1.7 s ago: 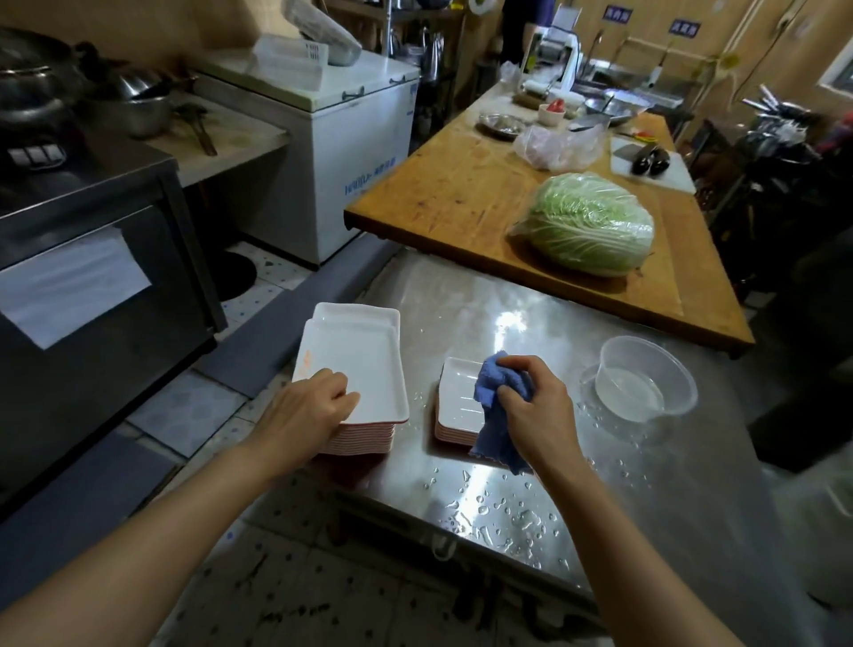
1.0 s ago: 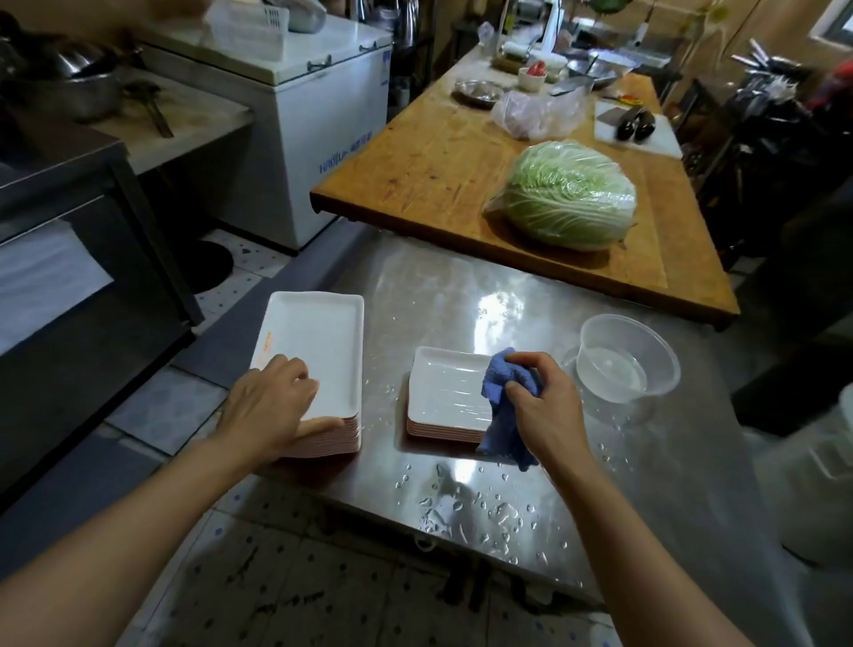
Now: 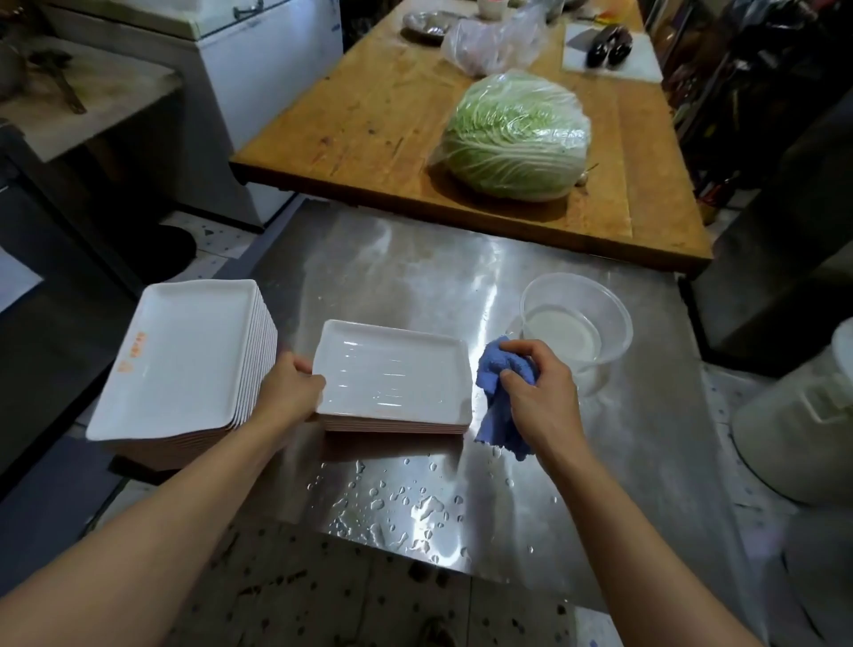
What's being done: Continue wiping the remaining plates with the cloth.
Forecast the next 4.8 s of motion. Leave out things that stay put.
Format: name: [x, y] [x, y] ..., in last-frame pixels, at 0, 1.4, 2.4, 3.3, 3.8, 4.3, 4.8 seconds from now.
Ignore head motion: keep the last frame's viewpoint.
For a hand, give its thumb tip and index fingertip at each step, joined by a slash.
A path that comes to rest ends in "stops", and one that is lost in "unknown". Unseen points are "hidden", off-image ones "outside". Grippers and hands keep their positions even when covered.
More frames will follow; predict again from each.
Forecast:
blue cloth: [501, 396] [675, 375] [501, 361] [436, 346] [479, 455] [423, 429] [547, 427]
rectangular white plate with red underside: [393, 375] [593, 258] [517, 332] [337, 399] [405, 379] [484, 362] [458, 369]
left hand: [314, 381]/[315, 373] [528, 267]/[550, 218] [425, 380]/[422, 322] [234, 454]/[234, 384] [293, 427]/[286, 374] [357, 383]/[358, 357] [334, 378]/[347, 356]
right hand: [507, 370]/[496, 347] [688, 350]/[689, 322] [511, 389]/[498, 359] [444, 377]/[454, 332] [467, 476]/[450, 460] [374, 470]/[363, 431] [570, 496]/[551, 461]

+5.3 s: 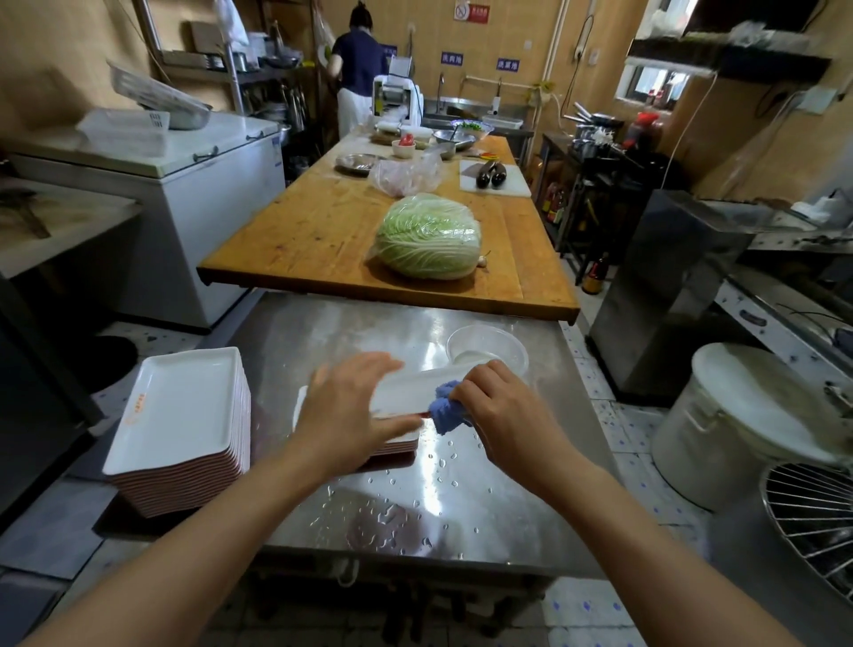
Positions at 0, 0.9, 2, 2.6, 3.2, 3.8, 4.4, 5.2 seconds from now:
blue cloth: [448, 407] [383, 345] [476, 379] [424, 366] [448, 371] [370, 398] [370, 371] [317, 389]
rectangular white plate with red underside: [416, 392] [391, 445] [421, 377] [421, 408] [379, 374] [390, 371] [288, 398] [174, 392]
left hand: [416, 412]/[399, 358] [402, 404]/[393, 375] [371, 319]/[350, 297] [389, 380]/[391, 352] [338, 360]/[343, 355] [337, 346]/[362, 372] [224, 371]/[240, 382] [161, 413]/[149, 405]
right hand: [475, 419]/[464, 406] [385, 335]/[395, 329] [469, 387]/[488, 357] [424, 362]/[420, 329] [457, 381]/[443, 356] [352, 424]/[350, 386] [377, 374]/[374, 358] [317, 380]/[317, 347]

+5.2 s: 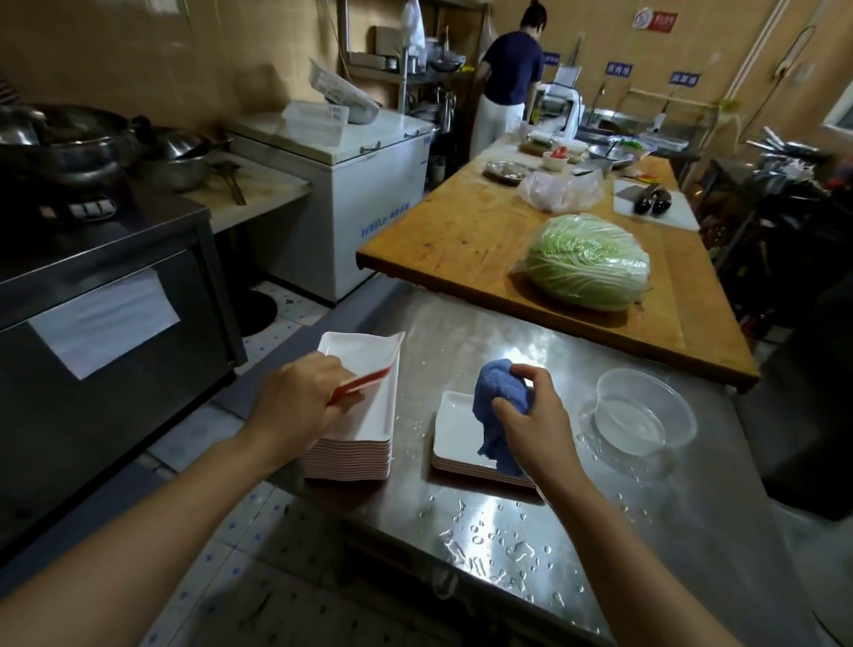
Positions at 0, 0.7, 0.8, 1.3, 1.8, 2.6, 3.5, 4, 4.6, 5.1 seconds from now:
blue cloth: [498, 411] [501, 430] [504, 432] [526, 424] [595, 432] [629, 432] [729, 433] [735, 430] [618, 360] [535, 318]
rectangular white plate with red underside: [363, 376] [353, 389] [352, 386] [343, 383] stops
rectangular white plate with red underside: [473, 431] [473, 431] [473, 431] [473, 431] [473, 431] [495, 426] [624, 353] [621, 357] [616, 363] [585, 364]
left hand: [360, 397]/[352, 387] [323, 462]/[334, 446] [327, 477]/[332, 444] [406, 437]/[367, 415] [437, 432]/[428, 428] [460, 425]/[452, 412] [605, 351]/[614, 332] [606, 358]/[612, 337] [574, 366]/[583, 347] [526, 360]/[547, 341]
right hand: [501, 402]/[506, 368] [503, 419]/[514, 388] [509, 420]/[519, 390] [526, 411]/[536, 382] [598, 422]/[607, 396] [631, 419]/[640, 396] [735, 423]/[751, 401] [741, 420]/[757, 398] [630, 379]/[622, 353] [541, 339]/[537, 309]

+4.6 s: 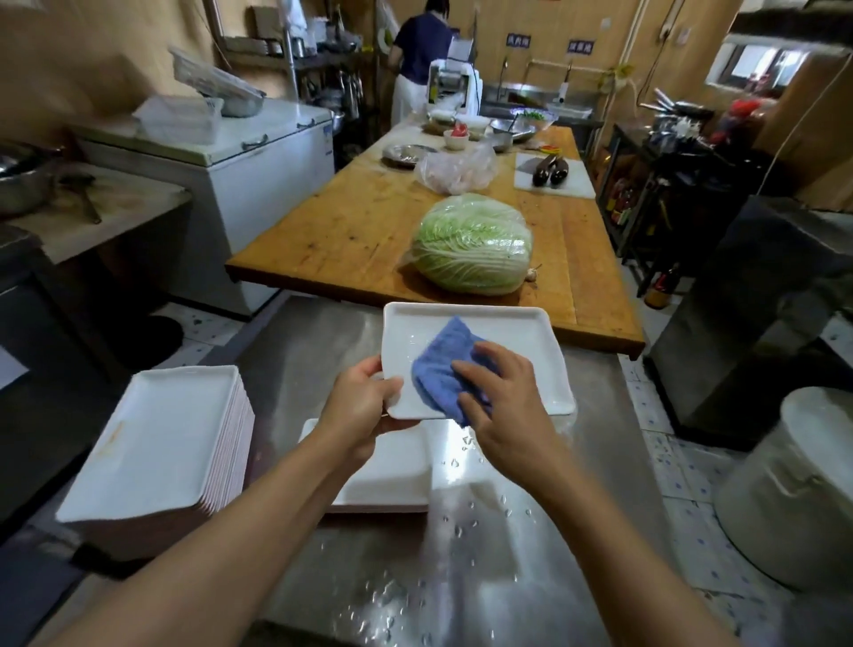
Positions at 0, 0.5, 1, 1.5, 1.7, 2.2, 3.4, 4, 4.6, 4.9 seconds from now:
blue cloth: [446, 368] [332, 338] [433, 350] [325, 407] [312, 405] [428, 411] [426, 410] [379, 332] [416, 350] [438, 425]
rectangular white plate with red underside: [475, 362] [422, 374] [376, 375] [403, 358] [399, 354] [377, 364] [358, 405] [379, 442] [375, 402] [363, 395]
left hand: [399, 382]/[411, 357] [320, 393]/[338, 367] [276, 394]/[292, 369] [308, 384]/[321, 360] [297, 379]/[315, 361] [272, 372]/[288, 361] [372, 420]/[363, 402] [384, 406]/[385, 369] [350, 371]/[340, 351] [344, 363]/[342, 350]
right hand: [457, 390]/[453, 359] [338, 363]/[336, 326] [439, 363]/[435, 337] [337, 443]/[323, 416] [342, 448]/[317, 413] [461, 450]/[435, 415] [418, 411]/[413, 380] [354, 354]/[353, 295] [402, 374]/[414, 311] [415, 415]/[423, 359]

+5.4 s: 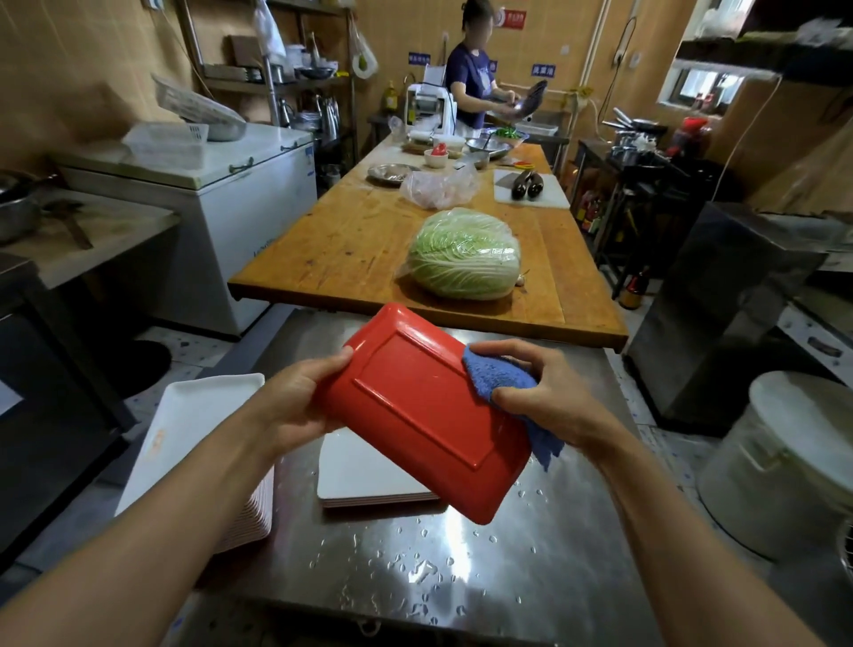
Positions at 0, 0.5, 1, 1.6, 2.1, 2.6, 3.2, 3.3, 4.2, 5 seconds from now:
blue cloth: [507, 394] [406, 360] [424, 375] [425, 405] [336, 433] [327, 457] [357, 455] [363, 455] [462, 451] [503, 428]
rectangular white plate with red underside: [426, 407] [423, 378] [386, 369] [326, 397] [162, 394] [187, 458] [205, 442] [198, 440] stops
rectangular white plate with red underside: [369, 468] [369, 468] [369, 468] [369, 468] [369, 468] [369, 468] [369, 468] [369, 468] [369, 468] [402, 430]
left hand: [360, 353]/[376, 362] [344, 341]/[367, 346] [311, 355]/[323, 358] [221, 377]/[235, 380] [111, 424]/[111, 417] [141, 513]/[157, 497] [169, 519]/[170, 507] [175, 517]/[168, 513] [329, 471]/[312, 463] [344, 455]/[348, 432]
right hand: [492, 401]/[466, 355] [383, 388]/[354, 353] [420, 419]/[405, 377] [417, 372]/[405, 347] [329, 401]/[327, 369] [318, 421]/[320, 390] [350, 421]/[350, 394] [357, 421]/[357, 394] [460, 425]/[459, 402] [505, 397]/[503, 379]

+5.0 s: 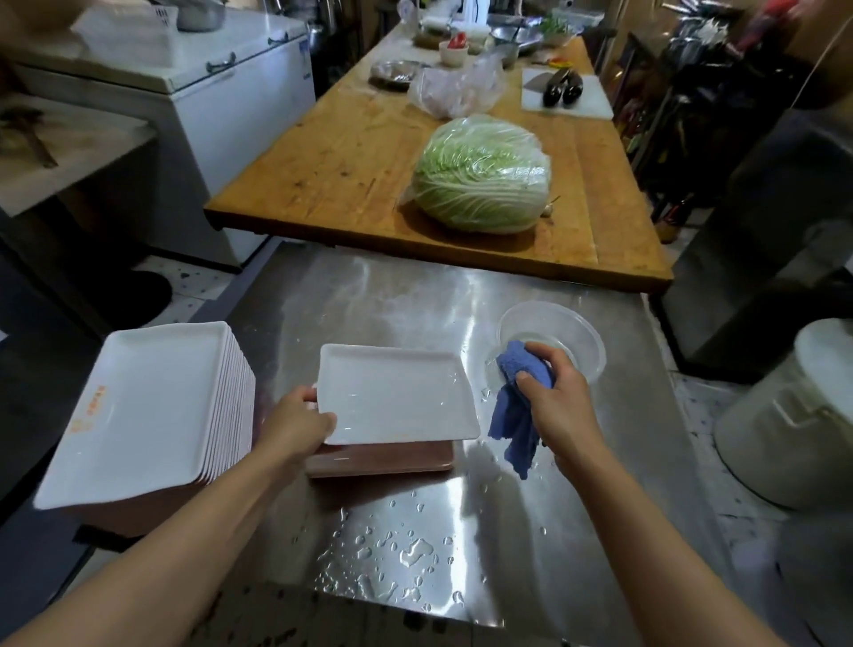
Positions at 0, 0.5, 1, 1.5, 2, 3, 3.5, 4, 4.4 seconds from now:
blue cloth: [517, 404] [604, 378] [631, 368] [631, 366] [617, 366] [365, 306] [491, 340] [386, 370] [352, 350]
rectangular white plate with red underside: [396, 394] [489, 302] [533, 281] [535, 280] [513, 292] [470, 349] [416, 345] [450, 333] [464, 333]
left hand: [326, 425]/[331, 397] [455, 314]/[447, 287] [500, 288]/[508, 265] [499, 288]/[507, 265] [467, 308]/[473, 284] [367, 396]/[366, 326] [318, 395]/[323, 332] [343, 364]/[353, 324] [331, 350]/[358, 323]
right hand: [522, 367]/[520, 343] [611, 339]/[619, 317] [637, 332]/[648, 306] [637, 331]/[646, 301] [627, 331]/[643, 300] [373, 330]/[365, 294] [497, 328]/[484, 313] [394, 374]/[380, 350] [359, 352]/[337, 334]

